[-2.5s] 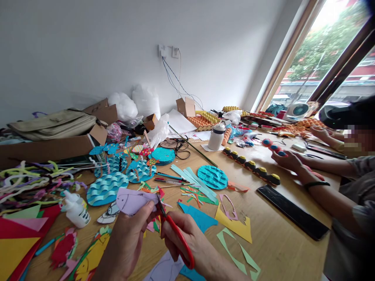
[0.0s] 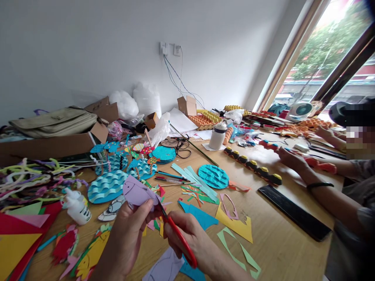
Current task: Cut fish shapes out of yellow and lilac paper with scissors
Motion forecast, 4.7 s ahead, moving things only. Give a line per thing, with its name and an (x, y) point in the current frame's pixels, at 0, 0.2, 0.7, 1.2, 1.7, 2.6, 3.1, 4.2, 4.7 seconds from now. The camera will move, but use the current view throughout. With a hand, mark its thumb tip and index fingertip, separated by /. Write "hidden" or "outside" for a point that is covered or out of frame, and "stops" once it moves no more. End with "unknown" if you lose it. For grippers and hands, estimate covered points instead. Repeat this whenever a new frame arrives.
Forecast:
lilac paper fish cutout: (139, 194) (139, 193) (142, 191) (143, 189) (145, 188) (145, 189) (145, 189) (150, 192) (150, 193)
left hand: (156, 196)/(155, 196) (155, 197)/(154, 198) (155, 197)/(157, 195) (153, 197)/(156, 196) (154, 197)/(157, 193) (154, 197)/(156, 198) (153, 197)/(156, 202) (158, 199)/(157, 202) (157, 200)/(156, 209)
right hand: (160, 223)/(171, 240) (162, 223)/(169, 240) (161, 224)/(173, 241) (160, 228)/(173, 241) (159, 227)/(172, 242) (159, 228)/(172, 242) (158, 227)/(173, 242) (160, 219)/(164, 239) (160, 221)/(164, 239)

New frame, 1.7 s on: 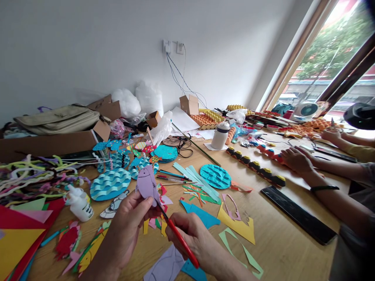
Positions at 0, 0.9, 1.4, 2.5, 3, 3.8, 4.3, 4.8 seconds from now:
lilac paper fish cutout: (147, 187) (148, 188) (148, 188) (152, 191) (152, 192) (151, 193) stops
left hand: (156, 196)/(160, 192) (156, 196)/(158, 197) (156, 196)/(158, 201) (160, 198)/(159, 201) (160, 199)/(159, 208) (158, 198)/(158, 202) (159, 198)/(160, 206) (160, 199)/(159, 205)
right hand: (162, 226)/(175, 241) (161, 227)/(174, 242) (161, 227)/(175, 242) (162, 219)/(166, 238) (162, 220)/(166, 238) (161, 224)/(171, 239) stops

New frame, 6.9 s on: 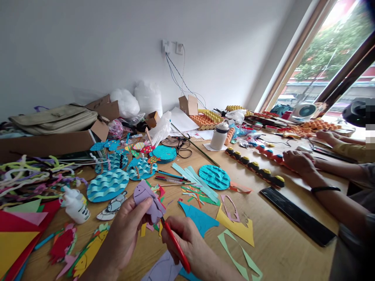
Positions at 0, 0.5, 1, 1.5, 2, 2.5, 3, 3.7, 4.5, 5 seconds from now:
red-handled scissors: (172, 236) (171, 235) (170, 235) (175, 228) (174, 231) stops
lilac paper fish cutout: (148, 201) (148, 201) (147, 203) (156, 206) (158, 209) (161, 209) stops
left hand: (154, 197)/(153, 206) (155, 198)/(154, 206) (148, 191)/(143, 194) (157, 202)/(155, 193) (160, 201)/(156, 207) (161, 200)/(158, 207) (162, 200)/(159, 209) stops
right hand: (156, 229)/(170, 245) (159, 225)/(170, 245) (158, 228)/(170, 243) (167, 220)/(164, 237) (166, 220)/(160, 242) (165, 220)/(160, 241) (167, 220)/(161, 240) stops

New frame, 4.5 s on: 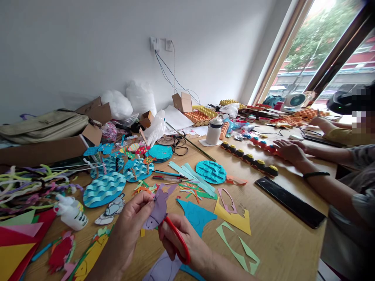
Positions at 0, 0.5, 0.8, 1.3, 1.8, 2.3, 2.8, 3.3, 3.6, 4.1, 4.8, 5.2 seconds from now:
red-handled scissors: (172, 229) (172, 229) (172, 231) (168, 232) (187, 196) (176, 210) (172, 207) (170, 211) (157, 199) (151, 193) (110, 170) (79, 185)
lilac paper fish cutout: (157, 209) (157, 209) (155, 211) (149, 213) (144, 216) (141, 210) (126, 211) (121, 213) (130, 211) (136, 218) (63, 186) (33, 191)
left hand: (157, 200)/(154, 210) (158, 200)/(155, 210) (155, 201)/(153, 212) (151, 202)/(148, 210) (147, 205)/(146, 201) (143, 201)/(139, 199) (128, 201)/(128, 195) (122, 203)/(120, 196) (129, 205)/(129, 198) (134, 208)/(141, 202) (49, 197)/(57, 192) (49, 192)/(56, 187)
right hand: (161, 218)/(161, 239) (162, 220)/(161, 240) (159, 220)/(161, 242) (155, 223)/(160, 242) (175, 192)/(182, 202) (179, 212)/(174, 207) (174, 208)/(171, 204) (171, 210)/(171, 210) (161, 204)/(159, 202) (141, 215)/(148, 200) (70, 195)/(105, 175) (26, 206)/(74, 190)

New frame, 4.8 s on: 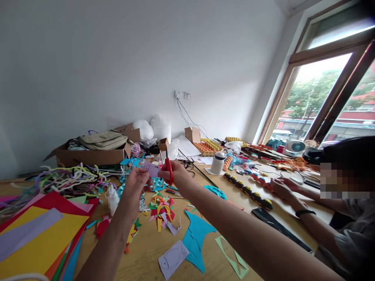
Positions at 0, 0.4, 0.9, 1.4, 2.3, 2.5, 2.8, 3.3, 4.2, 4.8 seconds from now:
red-handled scissors: (169, 167) (154, 171) (167, 175) (176, 179) (165, 205) (166, 204) (166, 203) (167, 203) (172, 208) (174, 207)
lilac paper fish cutout: (151, 169) (136, 170) (151, 177) (159, 183) (152, 181) (153, 181) (154, 182) (155, 182) (157, 184) (158, 186)
left hand: (149, 172)/(146, 173) (141, 172)/(140, 172) (155, 178)/(155, 176) (165, 180)/(161, 184) (157, 175)/(154, 178) (157, 175)/(154, 178) (158, 176)/(154, 179) (158, 177)/(157, 181) (161, 178)/(160, 184) (164, 181)/(161, 186)
right hand: (156, 173)/(164, 169) (140, 174)/(148, 174) (154, 177)/(161, 175) (165, 182)/(169, 179) (157, 196)/(158, 208) (158, 196)/(159, 207) (159, 193)/(160, 207) (160, 195)/(164, 208) (162, 200)/(167, 212) (167, 205)/(172, 214)

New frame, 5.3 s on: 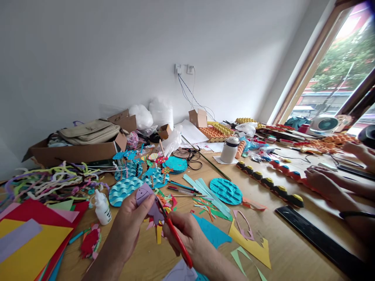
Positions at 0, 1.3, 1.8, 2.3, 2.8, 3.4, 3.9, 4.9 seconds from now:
left hand: (157, 194)/(153, 199) (159, 196)/(159, 197) (160, 197)/(159, 198) (160, 198)/(159, 202) stops
right hand: (162, 225)/(167, 241) (163, 228)/(172, 239) (162, 227)/(176, 240) (162, 227)/(174, 240) stops

